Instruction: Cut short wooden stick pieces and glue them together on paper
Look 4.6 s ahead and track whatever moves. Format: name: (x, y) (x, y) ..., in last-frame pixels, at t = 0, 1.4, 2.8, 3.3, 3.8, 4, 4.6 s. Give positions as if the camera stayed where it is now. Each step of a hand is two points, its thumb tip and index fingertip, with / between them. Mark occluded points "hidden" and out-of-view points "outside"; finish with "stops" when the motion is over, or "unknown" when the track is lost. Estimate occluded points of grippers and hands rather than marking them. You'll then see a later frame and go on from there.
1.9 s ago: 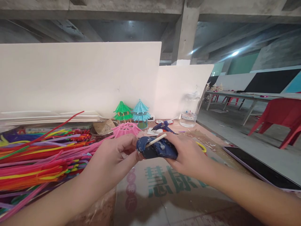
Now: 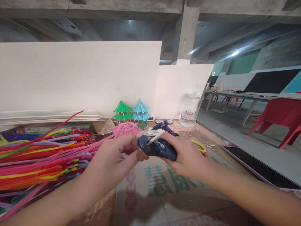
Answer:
dark blue hand cutter: (158, 148) (163, 130) (152, 188) (152, 183) (152, 163) (160, 145) (159, 151)
thin wooden stick: (155, 138) (144, 142) hidden hidden hidden hidden hidden
thin wooden stick: hidden hidden hidden (150, 153) (140, 127) (146, 135) (151, 138)
left hand: (145, 151)/(145, 157) (147, 144)/(147, 152) (144, 155)/(147, 155) (141, 154)/(142, 158) (135, 134)/(141, 133) (139, 144)/(142, 147) (143, 147)/(146, 150)
right hand: (162, 153)/(149, 140) (159, 137)/(159, 130) (155, 182)/(146, 172) (155, 178)/(146, 170) (158, 166)/(149, 154) (155, 151)/(152, 142) (155, 156)/(151, 144)

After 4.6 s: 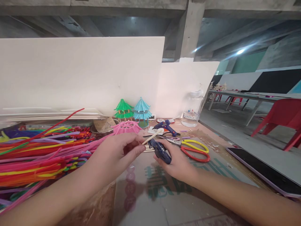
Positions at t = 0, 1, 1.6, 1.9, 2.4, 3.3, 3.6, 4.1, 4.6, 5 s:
dark blue hand cutter: (160, 151) (160, 148) (158, 155) (158, 155) (157, 154) (156, 154) (156, 153) (157, 150) (152, 152) (152, 146)
thin wooden stick: (151, 137) (155, 140) (161, 147) (161, 147) (159, 145) (156, 143) (155, 142) (156, 140) (150, 142) (146, 135)
left hand: (143, 147)/(146, 150) (142, 147)/(139, 159) (143, 153)/(142, 164) (141, 153)/(140, 165) (143, 153)/(143, 163) (140, 154)/(142, 164) (142, 153)/(141, 165) (145, 151)/(142, 163) (156, 156)/(155, 147) (151, 148)/(149, 136)
right hand: (155, 156)/(151, 143) (155, 154)/(153, 141) (158, 160)/(151, 147) (158, 161)/(151, 147) (159, 161)/(151, 149) (159, 161)/(151, 149) (159, 159)/(150, 148) (152, 158)/(150, 145) (149, 161)/(148, 144) (151, 156)/(151, 143)

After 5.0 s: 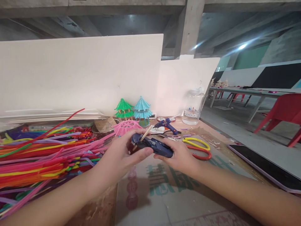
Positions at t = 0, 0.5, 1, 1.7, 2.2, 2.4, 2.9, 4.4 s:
dark blue hand cutter: (152, 145) (154, 142) (154, 141) (160, 157) (148, 189) (151, 198) (149, 197) (155, 147)
thin wooden stick: hidden hidden hidden hidden hidden hidden (155, 150) (156, 139)
left hand: (151, 147)/(149, 134) (144, 140)/(142, 152) (143, 141)/(140, 154) (144, 149)/(142, 157) (161, 138)/(162, 135) (145, 145)/(150, 147) (145, 149)/(146, 153) (140, 144)/(139, 152)
right hand: (152, 155)/(151, 141) (152, 152)/(155, 148) (152, 150)/(156, 147) (157, 160)/(155, 151) (155, 182)/(148, 171) (151, 192)/(144, 179) (152, 189)/(144, 177) (153, 153)/(153, 142)

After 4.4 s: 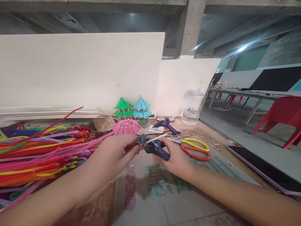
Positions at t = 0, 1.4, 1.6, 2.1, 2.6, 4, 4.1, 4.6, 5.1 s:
dark blue hand cutter: (155, 147) (155, 147) (155, 147) (155, 146) (155, 147) (155, 145) (155, 145) (155, 152) (149, 194)
thin wooden stick: (156, 139) (154, 137) (153, 135) (153, 134) (153, 135) (151, 131) (151, 131) hidden hidden
left hand: (139, 144)/(138, 152) (139, 145)/(140, 153) (140, 145)/(140, 153) (140, 145)/(140, 152) (141, 146)/(142, 153) (141, 146)/(141, 154) (142, 147)/(141, 155) (136, 145)/(138, 151) (163, 143)/(160, 141)
right hand: (153, 154)/(152, 142) (154, 154)/(152, 142) (155, 154)/(153, 145) (154, 153)/(154, 148) (155, 154)/(153, 145) (154, 151)/(155, 148) (155, 151)/(154, 146) (158, 157)/(153, 147) (154, 182)/(146, 174)

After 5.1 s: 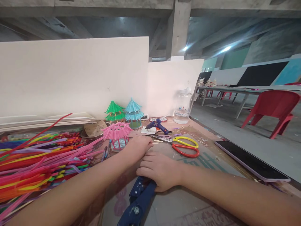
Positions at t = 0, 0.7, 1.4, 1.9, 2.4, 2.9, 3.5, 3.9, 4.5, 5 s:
dark blue hand cutter: (140, 198) (139, 198) (138, 172) (147, 146) (147, 145) (145, 149) stops
thin wooden stick: hidden hidden (126, 133) (126, 132) (135, 138) (141, 144) (142, 144) (142, 145) (141, 144) (139, 139)
left hand: (154, 145)/(151, 143) (134, 152)/(136, 156) (127, 140)/(131, 136) (121, 141)/(126, 145) (124, 148)/(126, 156) (122, 149)/(125, 157) (124, 150)/(123, 161) (124, 150)/(124, 161) (123, 150)/(122, 163) (125, 149)/(121, 162)
right hand: (145, 185)/(137, 177) (144, 186)/(137, 177) (147, 168)/(139, 160) (144, 153)/(143, 142) (146, 152)/(144, 140) (147, 154)/(143, 142) (148, 156)/(143, 145) (146, 156)/(143, 145) stops

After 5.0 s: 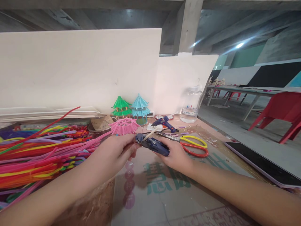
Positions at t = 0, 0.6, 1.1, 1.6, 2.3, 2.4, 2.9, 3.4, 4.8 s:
dark blue hand cutter: (153, 144) (152, 143) (156, 141) (148, 194) (146, 194) (145, 193) (147, 149) (154, 140) (152, 145)
thin wooden stick: hidden hidden hidden hidden (148, 146) (148, 146) (133, 124) (141, 127) (151, 139)
left hand: (136, 144)/(132, 156) (137, 142)/(133, 154) (134, 144)/(135, 152) (161, 140)/(159, 139) (141, 146)/(141, 149) (139, 146)/(140, 149) (129, 130)/(132, 132) (133, 137)/(128, 149) (136, 146)/(133, 158)
right hand: (156, 152)/(151, 143) (151, 150)/(153, 147) (155, 147)/(154, 143) (152, 181)/(145, 175) (151, 182)/(144, 172) (152, 181)/(143, 172) (152, 156)/(146, 144) (151, 148)/(150, 139) (155, 152)/(150, 139)

